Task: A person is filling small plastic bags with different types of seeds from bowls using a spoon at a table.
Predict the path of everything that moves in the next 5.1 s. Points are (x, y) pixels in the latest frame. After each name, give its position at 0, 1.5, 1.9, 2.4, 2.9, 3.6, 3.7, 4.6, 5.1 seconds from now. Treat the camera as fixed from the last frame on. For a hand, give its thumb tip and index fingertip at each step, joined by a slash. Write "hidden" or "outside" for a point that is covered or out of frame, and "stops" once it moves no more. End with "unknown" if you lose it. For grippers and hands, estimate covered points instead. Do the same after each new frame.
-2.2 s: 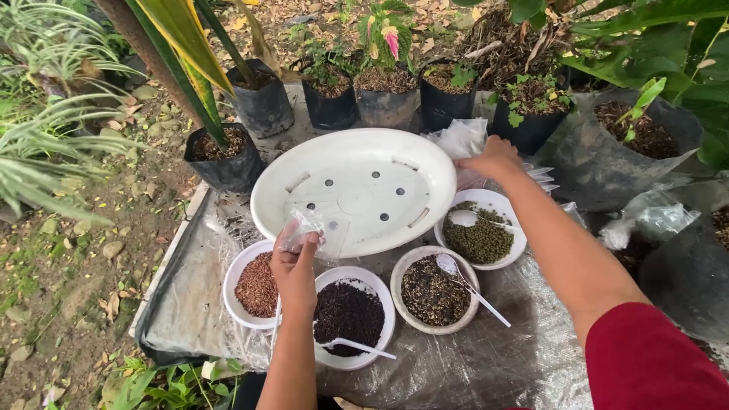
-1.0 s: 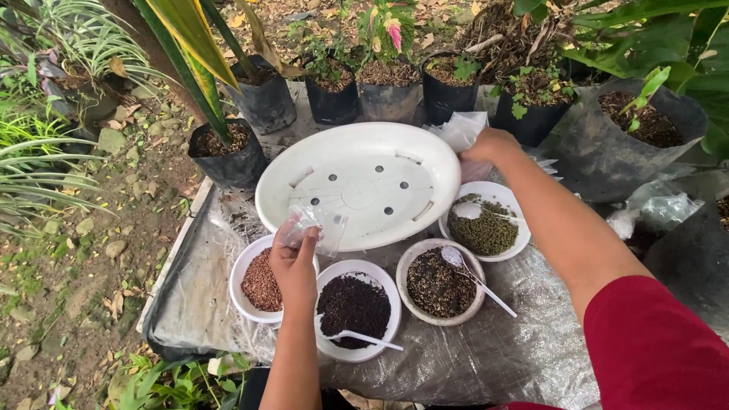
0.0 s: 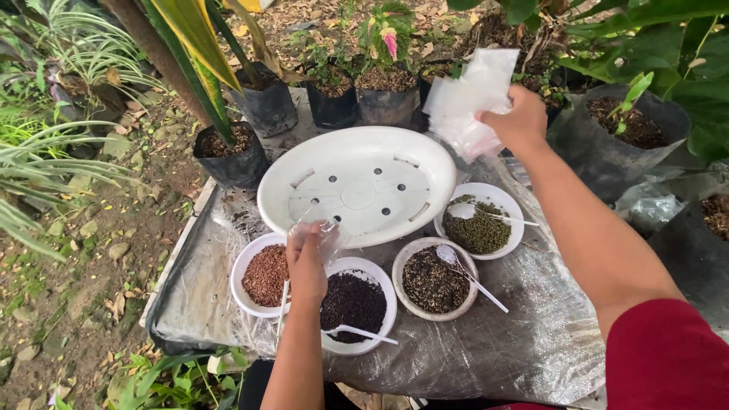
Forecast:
stack of clear plastic bags: (469, 102) (336, 214) (330, 222) (325, 224) (337, 223) (346, 226) (342, 225) (332, 225) (318, 233)
left hand: (315, 228)/(319, 229) (331, 217)/(344, 211) (300, 216)/(341, 203) (328, 216)/(349, 208) (323, 216)/(347, 208) (334, 223)/(353, 215) (332, 223)/(352, 214) (308, 216)/(330, 207) (314, 222)/(328, 218)
right hand: (485, 113)/(499, 111) (397, 124)/(394, 125) (335, 195)/(337, 182) (317, 197)/(323, 180) (459, 138)/(452, 137) (450, 168)/(449, 155) (455, 163)/(461, 150) (338, 221)/(338, 177) (332, 244)/(315, 196)

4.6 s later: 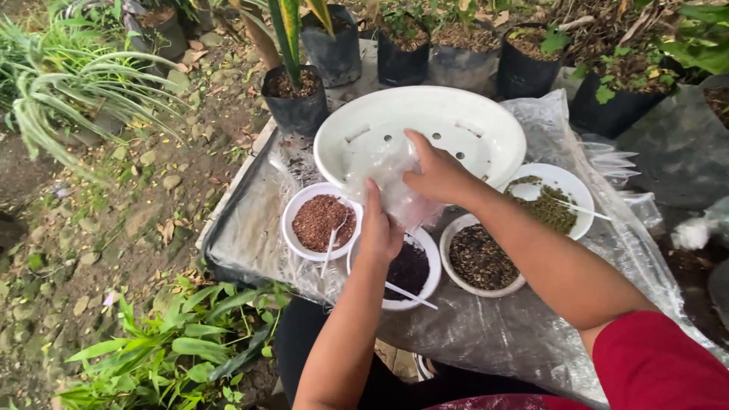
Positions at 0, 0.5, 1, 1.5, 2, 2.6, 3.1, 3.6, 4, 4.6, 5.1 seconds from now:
stack of clear plastic bags: (393, 182) (368, 188) (382, 184) (384, 182) (394, 187) (527, 114) (559, 113) (552, 105) (554, 98) (546, 108) (544, 118)
right hand: (403, 178)/(408, 134) (394, 200)/(384, 148) (401, 168)/(416, 140) (403, 172)/(414, 157) (395, 186)/(400, 171) (491, 125)/(491, 120) (551, 120)/(570, 115) (528, 124)/(553, 102) (534, 116)/(550, 107) (539, 123)/(538, 107) (522, 136)/(541, 128)

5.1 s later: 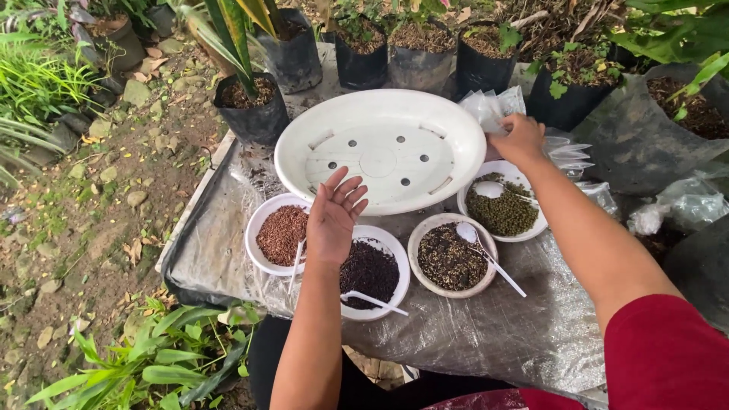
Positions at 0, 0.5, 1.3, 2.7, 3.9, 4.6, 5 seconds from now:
small clear zip bag: hidden (501, 109) (409, 220) (392, 222) (383, 200) (381, 195) (383, 192)
left hand: (317, 186)/(344, 169) (311, 187)/(335, 171) (439, 255)/(415, 209) (418, 238)/(383, 200) (359, 208)/(335, 175) (366, 209)/(340, 176) (363, 206)/(343, 176)
right hand: (483, 135)/(501, 126) (518, 114)/(515, 109) (410, 208)/(403, 175) (405, 226)/(392, 204) (412, 209)/(404, 198) (411, 205)/(405, 181) (411, 206)/(407, 179)

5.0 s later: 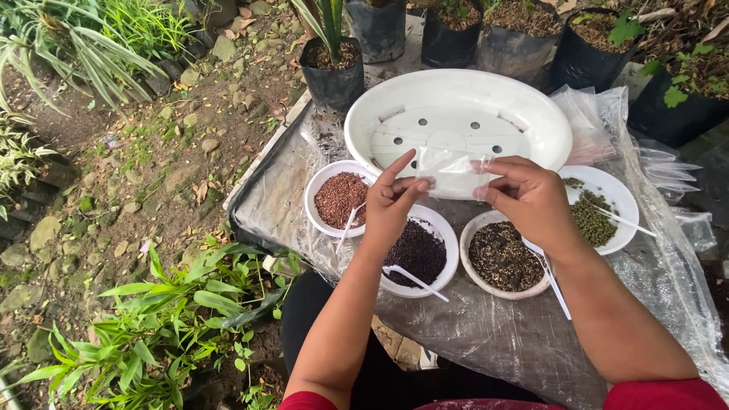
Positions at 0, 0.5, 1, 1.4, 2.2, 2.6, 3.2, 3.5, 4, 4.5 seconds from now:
small clear zip bag: (451, 172) (452, 172) (451, 188) (448, 199) (455, 202) (450, 192) (457, 202) (455, 200) (359, 175) (299, 178)
left hand: (428, 183)/(414, 149) (425, 183)/(413, 152) (454, 207)/(444, 170) (468, 212)/(441, 164) (454, 211)/(458, 174) (412, 194)/(433, 158) (471, 222)/(463, 176) (474, 225)/(457, 175) (378, 179)/(356, 147) (281, 177)/(283, 152)
right hand: (478, 192)/(479, 163) (484, 190)/(482, 164) (473, 195)/(460, 178) (463, 203)/(446, 191) (462, 208)/(457, 193) (467, 204)/(465, 184) (456, 209)/(455, 192) (453, 209)/(454, 192) (446, 209)/(439, 166) (365, 232)/(356, 224)

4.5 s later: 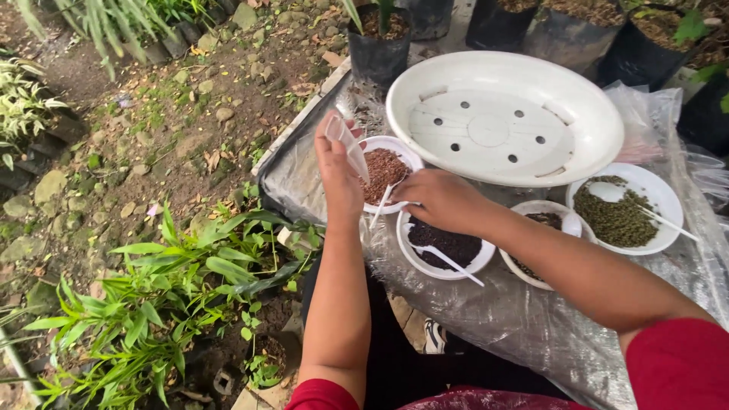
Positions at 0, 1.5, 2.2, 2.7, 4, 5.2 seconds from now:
small clear zip bag: (347, 146) (367, 153) (380, 152) (380, 150) (414, 135) (443, 98)
white plastic spoon: (384, 199) (423, 170) (441, 143) (431, 145) (391, 181) (391, 181)
left hand: (333, 142)/(331, 117) (388, 161)/(363, 129) (409, 163)/(376, 129) (405, 156)/(371, 129) (412, 155)/(406, 143) (391, 143)/(386, 123)
right hand: (405, 209)/(396, 200) (431, 173)/(422, 164) (447, 147)/(440, 137) (438, 155)/(425, 141) (417, 153)/(425, 150) (451, 83)/(448, 84)

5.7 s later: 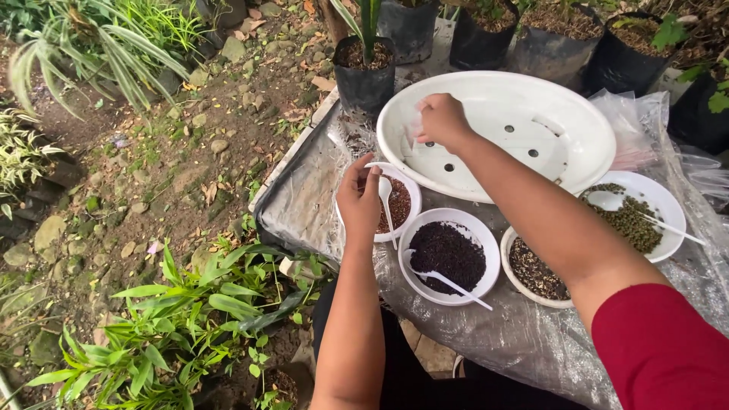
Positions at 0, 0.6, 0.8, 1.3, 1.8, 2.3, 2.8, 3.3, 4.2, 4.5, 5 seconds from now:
small clear zip bag: (415, 132) (407, 142) (411, 141) (406, 147) (409, 148) (409, 148) (409, 148) (409, 148) (409, 148) (409, 148) hidden
small clear zip bag: hidden hidden hidden hidden hidden hidden hidden (615, 99) (450, 191) (441, 196) (424, 187)
left hand: (373, 170)/(369, 157) (373, 171)/(371, 158) (373, 171)/(370, 157) (375, 171)/(374, 158) (377, 172)/(375, 158) (386, 173)/(388, 162) (391, 172)/(394, 161) (390, 172)/(392, 162) (479, 209)/(443, 159) (471, 205)/(433, 160) (454, 195)/(420, 155)
right hand: (423, 106)/(418, 108) (397, 119)/(398, 127) (399, 108)/(400, 120) (394, 116)/(401, 130) (419, 103)/(426, 107) (566, 107)/(559, 107) (608, 129)/(630, 129) (641, 91)/(638, 90) (450, 176)/(445, 104) (442, 175)/(443, 105) (444, 176)/(433, 174)

